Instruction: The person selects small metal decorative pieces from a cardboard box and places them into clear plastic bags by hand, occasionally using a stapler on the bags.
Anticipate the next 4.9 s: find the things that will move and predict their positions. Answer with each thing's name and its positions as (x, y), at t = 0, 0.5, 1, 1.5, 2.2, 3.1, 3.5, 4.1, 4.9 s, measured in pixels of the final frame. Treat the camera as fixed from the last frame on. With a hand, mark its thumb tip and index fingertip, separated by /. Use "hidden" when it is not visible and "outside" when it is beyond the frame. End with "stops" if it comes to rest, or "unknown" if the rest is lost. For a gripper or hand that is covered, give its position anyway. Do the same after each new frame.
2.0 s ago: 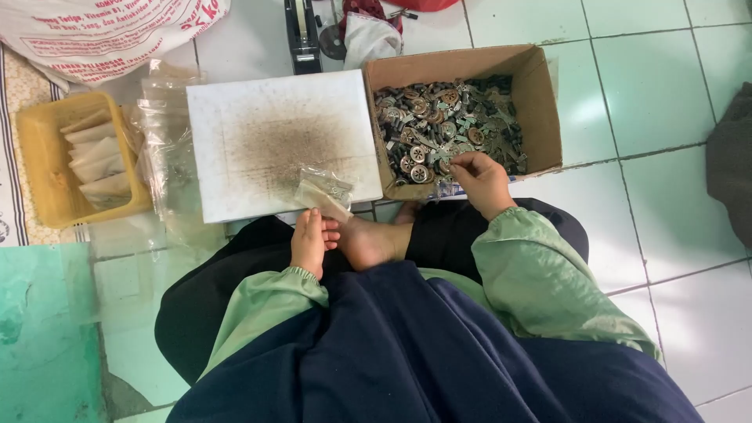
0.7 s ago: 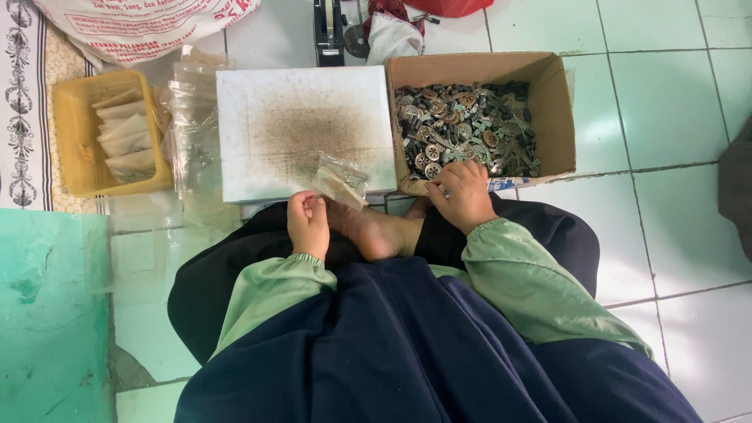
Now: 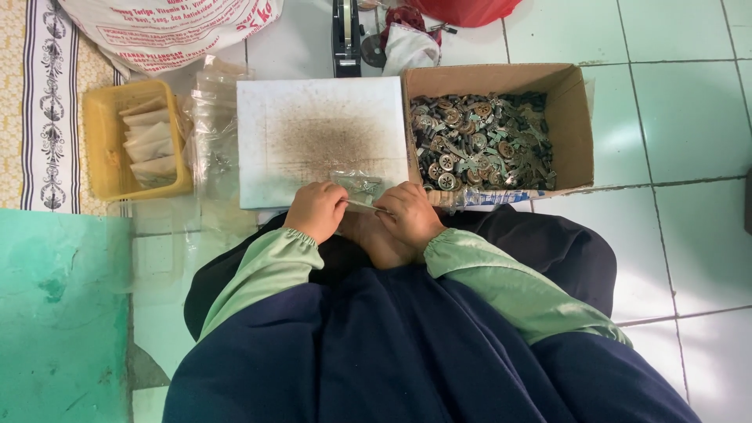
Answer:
small clear plastic bag of metal pieces: (357, 192) (372, 135) (370, 178) (372, 177) (375, 178) (373, 173) (370, 173) (378, 174) (382, 170)
left hand: (345, 201)/(345, 198) (357, 130)/(355, 128) (361, 204)/(359, 203) (363, 193)/(359, 186) (364, 188)/(359, 179) (379, 222)/(380, 186) (374, 225)/(379, 189) (380, 226)/(381, 185) (383, 213)/(384, 183)
right hand: (379, 214)/(377, 205) (394, 133)/(391, 129) (397, 202)/(395, 197) (399, 188)/(395, 182) (397, 186)/(399, 182) (386, 226)/(385, 181) (385, 230)/(383, 183) (387, 199)/(389, 167) (374, 71)/(377, 76)

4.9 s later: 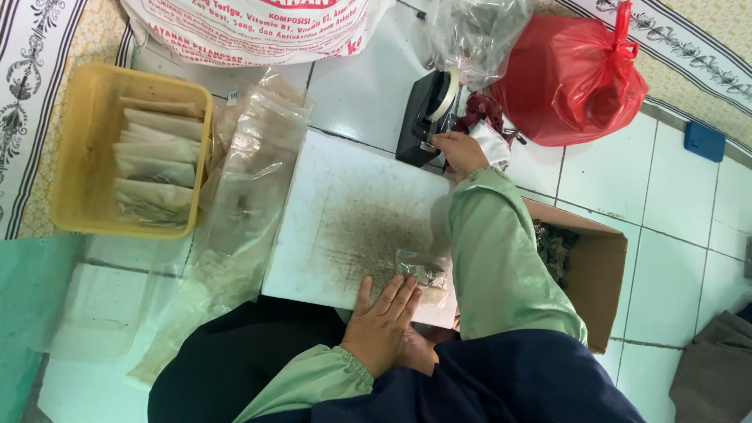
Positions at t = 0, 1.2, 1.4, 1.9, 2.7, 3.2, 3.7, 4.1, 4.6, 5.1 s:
small clear plastic bag of metal pieces: (421, 274) (427, 276) (425, 274) (419, 270) (429, 262) (430, 260) (430, 255) (430, 261) (434, 264) (433, 280)
left hand: (406, 323)/(419, 289) (411, 323)/(423, 288) (411, 324)/(423, 290) (412, 319)/(423, 286) (408, 306)/(430, 277) (409, 302)/(430, 274) (411, 302)/(431, 274) (423, 290)/(430, 284) (418, 284)/(433, 276) (416, 287)/(435, 273)
right hand: (435, 139)/(432, 141) (440, 166)/(449, 158) (437, 167)/(449, 161) (434, 168)/(449, 156) (449, 288)/(459, 281) (444, 280)/(455, 275) (439, 271)/(457, 263) (438, 272)/(450, 271) (430, 273)/(448, 274) (437, 305)/(445, 290)

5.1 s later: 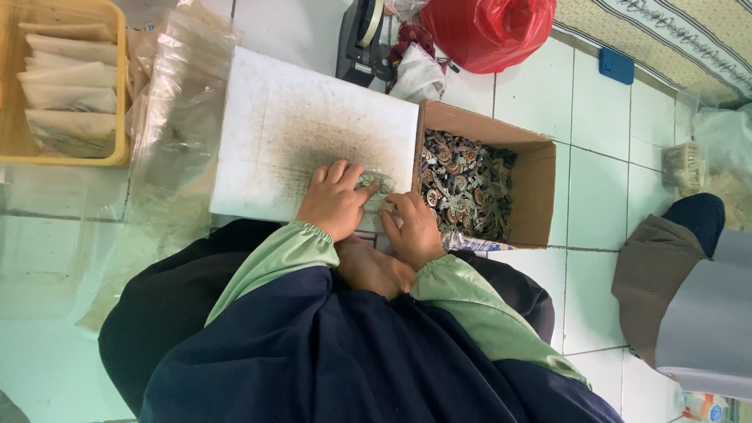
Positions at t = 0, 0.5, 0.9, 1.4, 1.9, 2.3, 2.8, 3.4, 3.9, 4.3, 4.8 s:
small clear plastic bag of metal pieces: (375, 192) (372, 191) (368, 184) (356, 172) (359, 173) (357, 172) (362, 186) (365, 200) (360, 224) (342, 213) (247, 167)
left hand: (360, 202)/(376, 186) (359, 200)/(373, 183) (356, 200)/(370, 180) (353, 216)/(366, 189) (353, 223)/(365, 188) (348, 213)/(353, 185) (348, 208)/(343, 203) (356, 228)/(359, 210) (347, 218)/(340, 224) (324, 210)/(319, 206) (203, 179)/(188, 158)
right hand: (383, 214)/(387, 198) (370, 233)/(373, 203) (370, 232)/(379, 199) (358, 225)/(373, 177) (356, 233)/(372, 181) (363, 230)/(378, 183) (373, 218)/(381, 203) (383, 214)/(386, 211) (387, 231)/(387, 227) (379, 211)/(381, 219) (275, 177)/(284, 167)

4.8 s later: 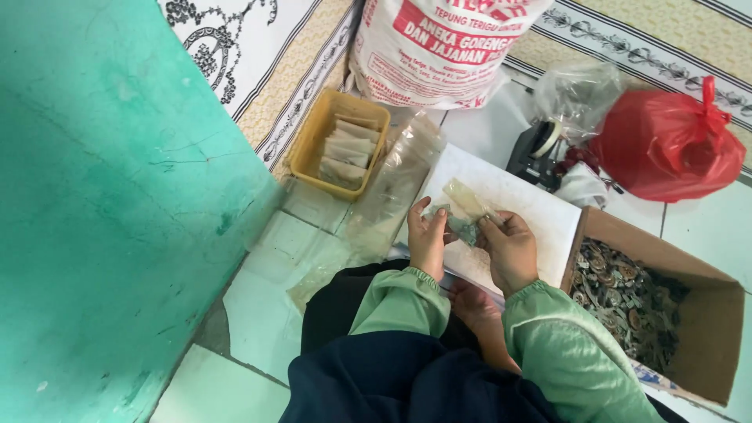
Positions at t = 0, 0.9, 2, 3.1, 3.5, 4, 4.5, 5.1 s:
small clear plastic bag of metal pieces: (463, 211) (324, 155) (352, 175) stops
left hand: (440, 210)/(428, 199) (344, 171)/(336, 171) (493, 273)/(497, 256) (503, 341)/(504, 326) (518, 363)/(529, 354) (503, 394)/(481, 374) (515, 367)/(503, 351) (448, 258)/(447, 235)
right hand: (482, 220)/(488, 215) (340, 157)/(345, 156) (469, 298)/(475, 290) (504, 333)/(509, 327) (502, 361)/(526, 347) (501, 414)/(517, 385) (506, 395)/(513, 369) (545, 333)/(562, 308)

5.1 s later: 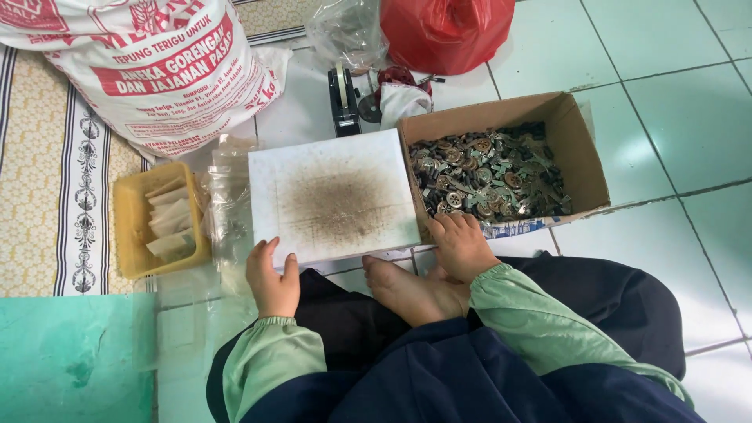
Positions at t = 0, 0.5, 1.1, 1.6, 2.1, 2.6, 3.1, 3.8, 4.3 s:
white cloth rag: (403, 102) (403, 102) (403, 102) (403, 102) (386, 109) (398, 125) (354, 224) (390, 311) (427, 308)
left hand: (294, 254)/(278, 236) (291, 254)/(263, 241) (331, 258)/(314, 235) (345, 258)/(340, 243) (346, 237)/(346, 227) (351, 244)/(350, 225) (350, 247)/(338, 216) (413, 347)/(407, 318) (456, 378)/(454, 315)
right hand: (437, 251)/(430, 221) (441, 250)/(427, 223) (416, 254)/(408, 232) (394, 261)/(391, 244) (392, 123)/(399, 118) (408, 128)/(413, 128) (388, 241)/(375, 217) (414, 319)/(408, 272) (456, 300)/(430, 279)

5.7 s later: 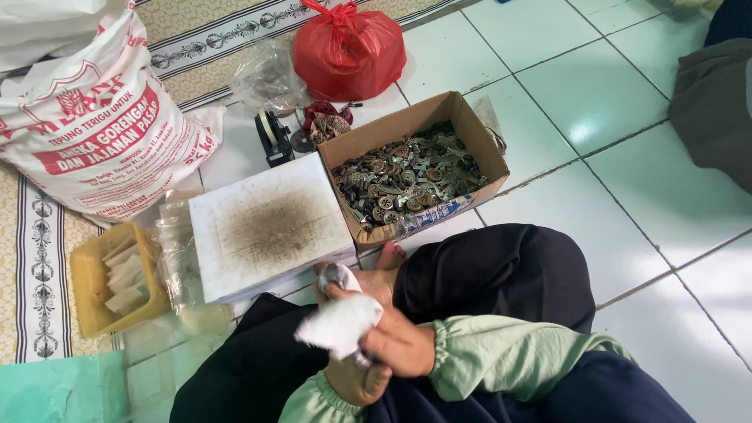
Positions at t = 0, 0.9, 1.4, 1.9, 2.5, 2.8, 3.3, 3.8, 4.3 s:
white cloth rag: (340, 317) (352, 306) (360, 288) (366, 280) (352, 175) (348, 137) (347, 143) stops
left hand: (382, 364)/(350, 334) (334, 309)/(334, 306) (360, 309)/(363, 299) (370, 289)/(367, 270) (337, 170)/(337, 172) (342, 164)/(334, 158) (337, 257)/(335, 245) (356, 308)/(351, 286) (408, 275)/(403, 250)
right hand: (365, 341)/(337, 294) (353, 341)/(341, 342) (359, 296)/(353, 264) (364, 270)/(359, 262) (347, 166)/(347, 160) (338, 133)/(347, 124) (346, 218)/(343, 214) (363, 286)/(360, 280) (450, 219)/(442, 215)

